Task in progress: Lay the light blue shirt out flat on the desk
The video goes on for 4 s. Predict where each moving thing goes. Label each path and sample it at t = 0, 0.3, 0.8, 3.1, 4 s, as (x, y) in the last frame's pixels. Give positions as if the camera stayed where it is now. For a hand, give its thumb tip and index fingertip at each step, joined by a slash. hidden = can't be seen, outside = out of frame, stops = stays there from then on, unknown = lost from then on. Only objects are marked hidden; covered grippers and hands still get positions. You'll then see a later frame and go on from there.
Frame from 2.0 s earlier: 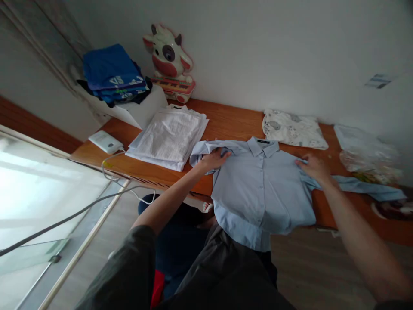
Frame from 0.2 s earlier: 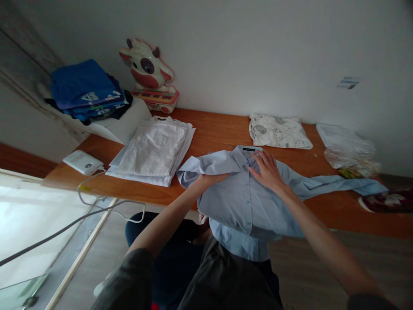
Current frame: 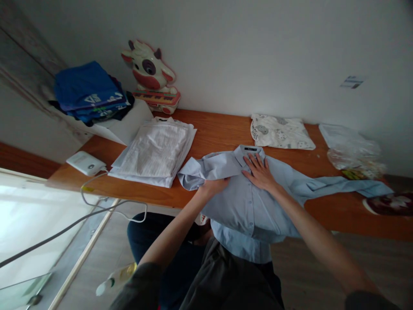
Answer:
light blue button-up shirt: (250, 201) (249, 199) (243, 202) (248, 211) (247, 203)
left hand: (236, 176)/(236, 167) (237, 209)/(235, 196) (259, 222)/(264, 210) (203, 201)/(206, 191) (214, 166)/(217, 157)
right hand: (244, 172)/(244, 156) (243, 178)/(238, 164) (308, 196)/(291, 189) (347, 229)/(346, 220) (321, 229)/(316, 218)

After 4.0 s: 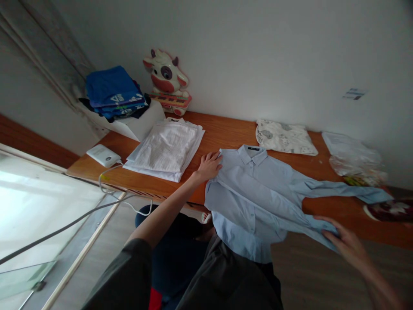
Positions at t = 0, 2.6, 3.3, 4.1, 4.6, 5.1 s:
left hand: (220, 165)/(224, 157) (213, 208)/(213, 208) (231, 162)/(225, 153) (228, 162)/(228, 157) (222, 171)/(218, 165) (221, 152)/(222, 151)
right hand: (321, 230)/(316, 220) (314, 208)/(319, 200) (305, 194)/(309, 194) unknown

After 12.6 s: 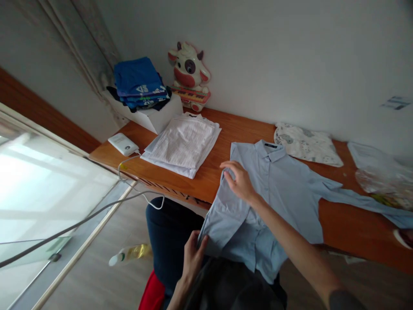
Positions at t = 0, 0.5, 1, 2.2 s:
light blue button-up shirt: (266, 203) (258, 204) (264, 194) (277, 194)
right hand: (224, 173)/(219, 168) (226, 156)/(231, 145) (359, 207)/(364, 201) (394, 199)/(389, 198)

